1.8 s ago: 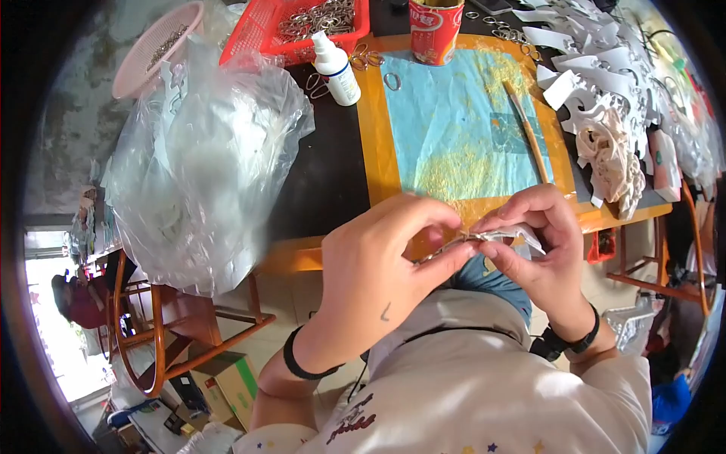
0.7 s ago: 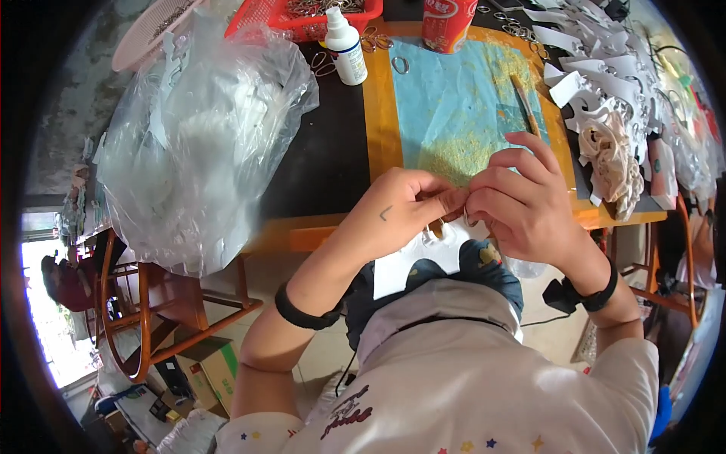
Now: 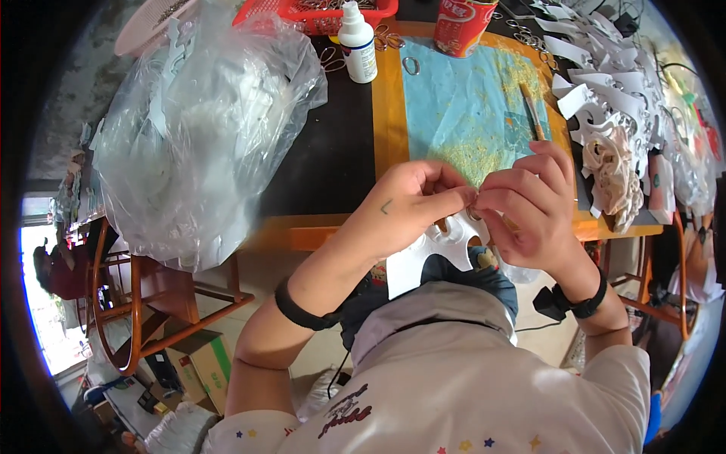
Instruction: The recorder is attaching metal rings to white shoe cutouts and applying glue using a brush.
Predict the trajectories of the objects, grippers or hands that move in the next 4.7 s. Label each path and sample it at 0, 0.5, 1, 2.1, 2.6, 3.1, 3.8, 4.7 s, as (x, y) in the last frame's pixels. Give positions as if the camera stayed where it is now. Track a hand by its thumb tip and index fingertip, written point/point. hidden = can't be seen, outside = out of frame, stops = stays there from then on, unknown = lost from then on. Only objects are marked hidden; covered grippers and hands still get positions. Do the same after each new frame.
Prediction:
white shoe cutout with metal rings: (445, 239) (452, 223) (454, 225) (472, 210) (472, 212) (483, 206) stops
left hand: (470, 194)/(470, 201) (462, 183)/(460, 183) (458, 181)/(458, 183) (470, 182)/(456, 180) (466, 180)/(458, 182) (471, 178)/(470, 186) (473, 174)/(469, 179) (476, 203)/(461, 180)
right hand: (490, 207)/(489, 201) (485, 213)/(491, 200) (482, 205)/(494, 201) (497, 212)/(495, 199) (486, 203)/(490, 194) (500, 207)/(499, 201) (500, 219)/(493, 205) (487, 195)/(495, 178)

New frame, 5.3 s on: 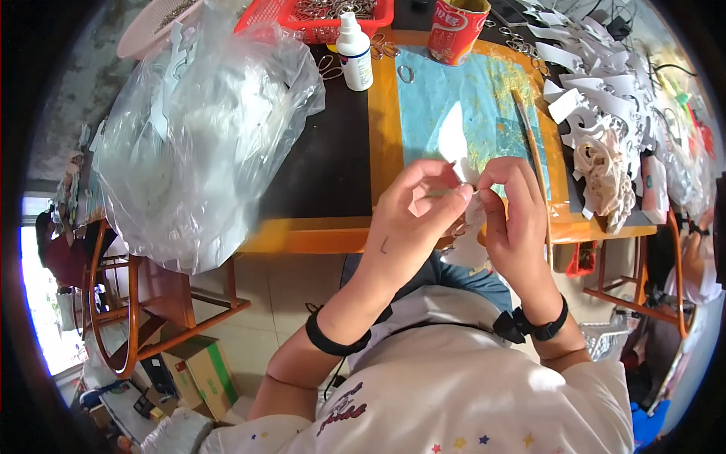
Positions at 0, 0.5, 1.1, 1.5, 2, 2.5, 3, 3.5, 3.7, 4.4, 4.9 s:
white shoe cutout with metal rings: (472, 204) (464, 201) (465, 204) (468, 199) (463, 202) (459, 192) (464, 199) (470, 197) (475, 191) (471, 194) (470, 199)
left hand: (466, 189)/(457, 182) (460, 180)/(460, 186) (455, 183)/(462, 173) (454, 183)/(459, 176) (455, 182)/(460, 176) (450, 173)/(451, 173) (456, 169)/(458, 170) (462, 170)/(460, 173) (469, 176)/(464, 172) (466, 190)/(458, 172) (460, 182)/(453, 166)
right hand: (486, 191)/(489, 184) (467, 200)/(479, 190) (471, 192)/(481, 182) (475, 183)/(486, 179) (471, 186)/(483, 185) (485, 197)/(502, 172) (478, 217)/(475, 203) (482, 215)/(475, 203) (485, 213)/(478, 198) (468, 183)/(476, 177) (466, 165)/(473, 166)

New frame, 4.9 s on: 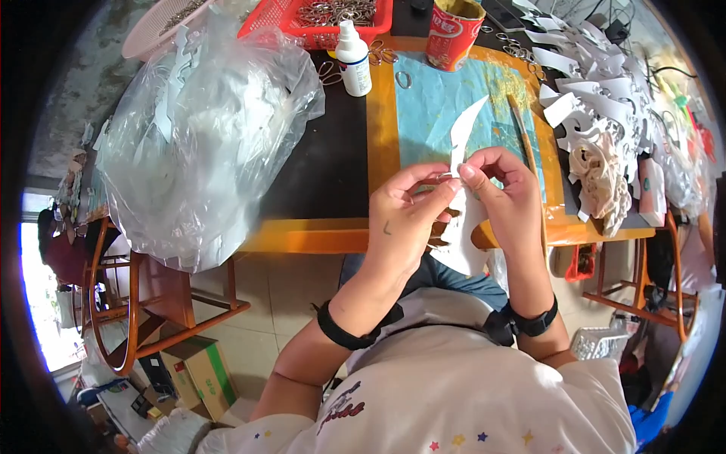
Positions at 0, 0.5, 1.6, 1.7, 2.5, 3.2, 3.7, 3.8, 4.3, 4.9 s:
white shoe cutout with metal rings: (464, 201) (464, 204) (464, 198) (461, 193) (456, 191) (460, 196) (463, 189) (468, 191) (460, 184) (453, 188)
left hand: (454, 184)/(448, 169) (458, 181)/(454, 171) (457, 206)/(453, 195) (455, 202)/(452, 192) (441, 185)/(443, 196) (452, 192)/(442, 182) (461, 203)/(449, 200) (459, 208)/(451, 203) (448, 173)/(452, 189) (444, 164)/(449, 186)
right hand: (460, 168)/(467, 169) (459, 172)/(465, 170) (460, 220)/(462, 206) (456, 228)/(463, 205) (461, 212)/(443, 217) (461, 190)/(446, 189) (472, 179)/(464, 177) (471, 180)/(465, 178) (480, 164)/(490, 155) (471, 194)/(467, 179)

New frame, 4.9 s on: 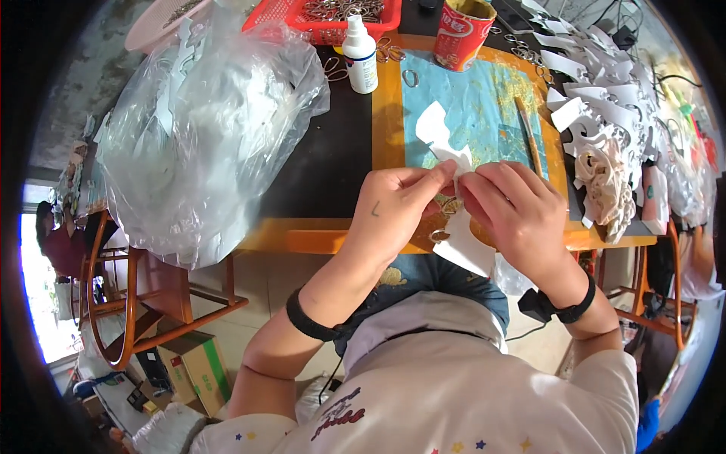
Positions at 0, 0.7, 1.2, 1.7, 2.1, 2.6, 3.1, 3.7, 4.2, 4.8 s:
white shoe cutout with metal rings: (458, 191) (459, 192) (455, 194) (460, 200) (461, 195) (475, 199) (472, 205) (475, 202) (475, 210) (475, 190)
left hand: (450, 166)/(454, 188) (447, 162)/(447, 187) (448, 167)/(450, 192) (452, 177)/(455, 190) (456, 179)/(454, 196) (469, 202)/(459, 203) (469, 208)/(459, 211) (480, 215)/(461, 217) (479, 221)/(460, 225) (462, 183)/(453, 200)
right hand: (477, 197)/(473, 182) (478, 199)/(473, 183) (477, 197)/(471, 183) (473, 199)/(474, 190) (479, 203)/(478, 192) (473, 171)/(471, 193) (473, 175)/(470, 189) (471, 181)/(467, 170) (469, 184)/(460, 180) (478, 179)/(460, 171)

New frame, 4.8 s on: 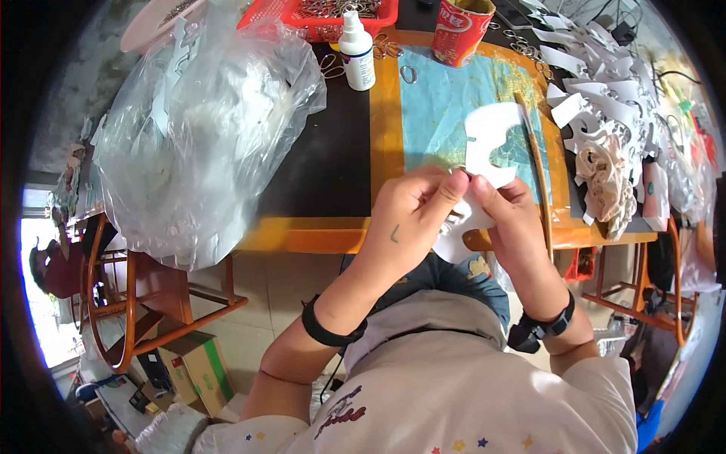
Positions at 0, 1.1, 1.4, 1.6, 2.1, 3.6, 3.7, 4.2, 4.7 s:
white shoe cutout with metal rings: (475, 187) (468, 188) (466, 202) (465, 197) (472, 202) (474, 212) (474, 212) (469, 220) (473, 219)
left hand: (462, 181)/(453, 198) (452, 173)/(431, 192) (454, 172)/(436, 190) (463, 171)/(441, 181) (469, 193)/(444, 195) (473, 221)/(457, 219) (474, 223)/(457, 221) (464, 240)/(445, 226) (471, 227)/(462, 220)
right hand: (478, 177)/(460, 169) (472, 169)/(457, 167) (478, 173)/(461, 171) (476, 168)/(467, 163) (476, 169)/(470, 163) (490, 166)/(482, 159) (489, 172)/(482, 168) (478, 201)/(482, 206) (480, 198)/(483, 200)

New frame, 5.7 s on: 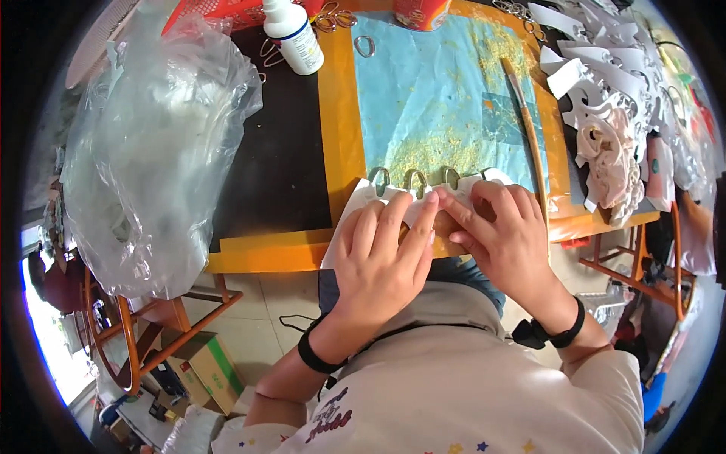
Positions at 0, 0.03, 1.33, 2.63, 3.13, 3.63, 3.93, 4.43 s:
white shoe cutout with metal rings: (422, 208) (423, 208) (423, 202) (426, 202) (424, 203) (436, 199) stops
wooden-handled glue brush: (534, 153) (534, 153) (534, 153) (575, 167) (598, 184) (641, 193) (669, 180) hidden
left hand: (424, 236)/(437, 201) (422, 236)/(437, 200) (438, 235)/(438, 192) (401, 238)/(369, 185) (425, 249)/(364, 185) (419, 238)/(401, 192) (414, 234)/(404, 191) (405, 234)/(404, 195)
right hand: (461, 234)/(450, 191) (461, 235)/(448, 192) (474, 238)/(470, 195) (584, 208)/(574, 193) (589, 222)/(592, 196) (658, 212)/(647, 193) (683, 177)/(669, 173) unknown

